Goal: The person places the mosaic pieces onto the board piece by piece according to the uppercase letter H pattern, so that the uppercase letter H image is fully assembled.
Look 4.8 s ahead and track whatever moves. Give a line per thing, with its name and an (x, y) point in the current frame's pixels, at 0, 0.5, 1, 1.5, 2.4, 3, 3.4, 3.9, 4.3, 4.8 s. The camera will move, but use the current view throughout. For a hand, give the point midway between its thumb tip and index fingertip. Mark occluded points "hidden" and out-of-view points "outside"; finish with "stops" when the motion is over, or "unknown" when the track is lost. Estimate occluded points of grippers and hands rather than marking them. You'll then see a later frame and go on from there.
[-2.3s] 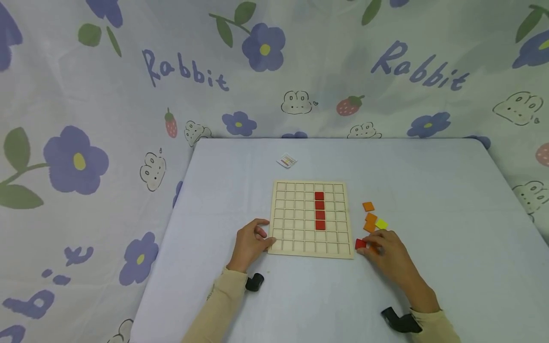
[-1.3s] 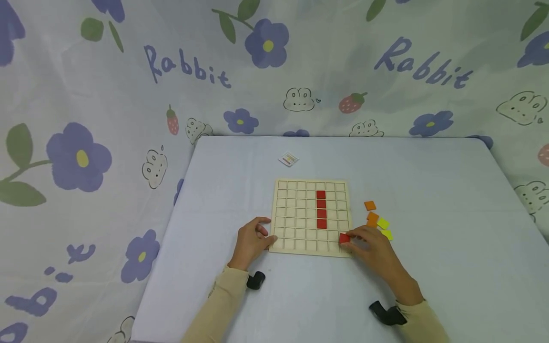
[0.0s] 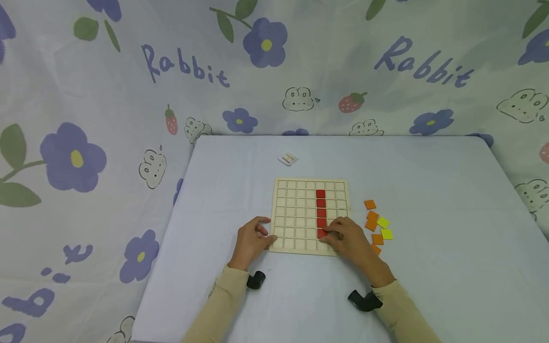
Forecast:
right hand: (318, 238) (318, 239) (328, 233) (367, 226) (384, 225) stops

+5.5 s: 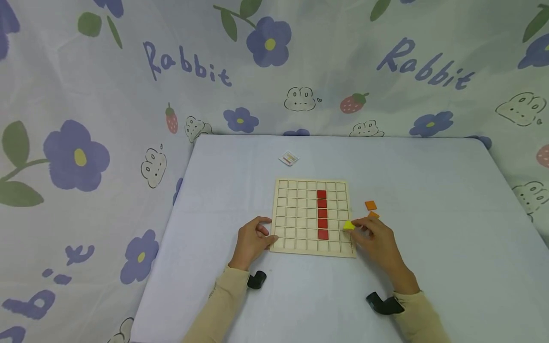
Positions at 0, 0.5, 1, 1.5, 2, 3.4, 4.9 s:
yellow square tile: (349, 225) (324, 226) (315, 219) (312, 213) stops
right hand: (348, 232) (321, 232) (311, 224) (307, 217) (307, 215) (328, 221) (386, 232)

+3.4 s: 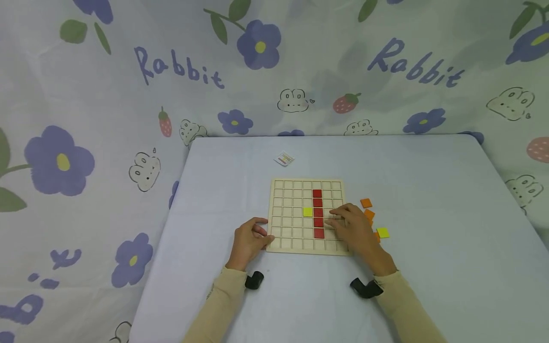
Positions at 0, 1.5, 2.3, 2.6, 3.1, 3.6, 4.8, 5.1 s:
yellow square tile: (383, 232) (382, 230) (384, 230) (385, 228) (371, 225) (354, 229) (312, 226) (306, 222)
right hand: (324, 220) (381, 230) (383, 236) (383, 233) (371, 231) (353, 234) (308, 230) (301, 226)

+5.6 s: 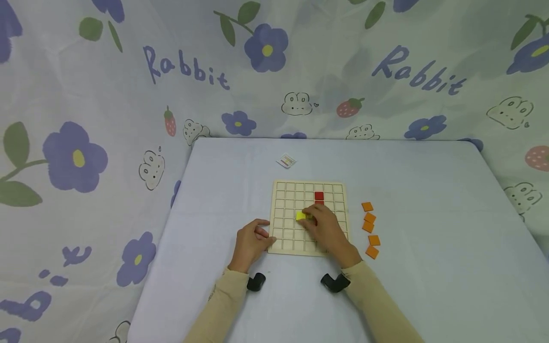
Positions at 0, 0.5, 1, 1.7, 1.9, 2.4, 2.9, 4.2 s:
right hand: (296, 220) (293, 217) (294, 216) (297, 214) (303, 212) (329, 210) (355, 207) (364, 208)

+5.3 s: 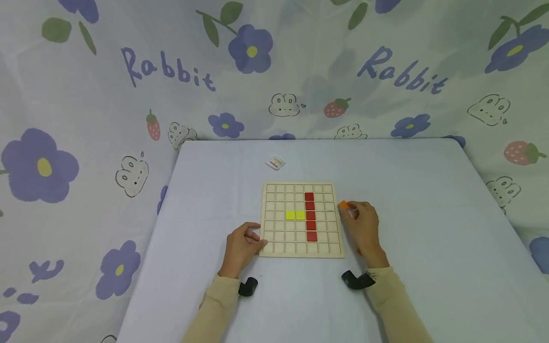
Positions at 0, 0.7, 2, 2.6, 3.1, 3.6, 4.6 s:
orange square tile: (344, 206) (316, 208) (281, 192) stops
right hand: (341, 208) (311, 210) (275, 195) (275, 198) (275, 198) (275, 196) (281, 197)

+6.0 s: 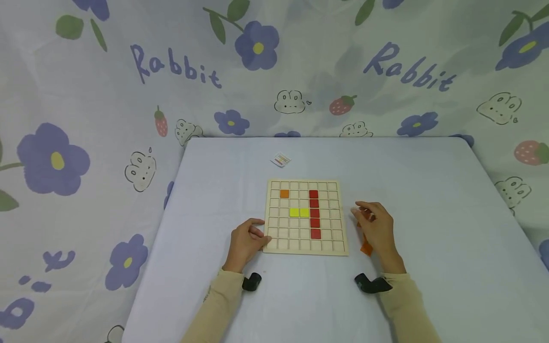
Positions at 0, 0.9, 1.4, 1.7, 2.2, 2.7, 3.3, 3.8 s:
orange square tile: (366, 214) (370, 213) (369, 213) (370, 214) (370, 214) (358, 213) (323, 213) (293, 211)
right hand: (352, 208) (370, 217) (370, 217) (371, 217) (371, 216) (357, 216) (320, 217) (288, 214)

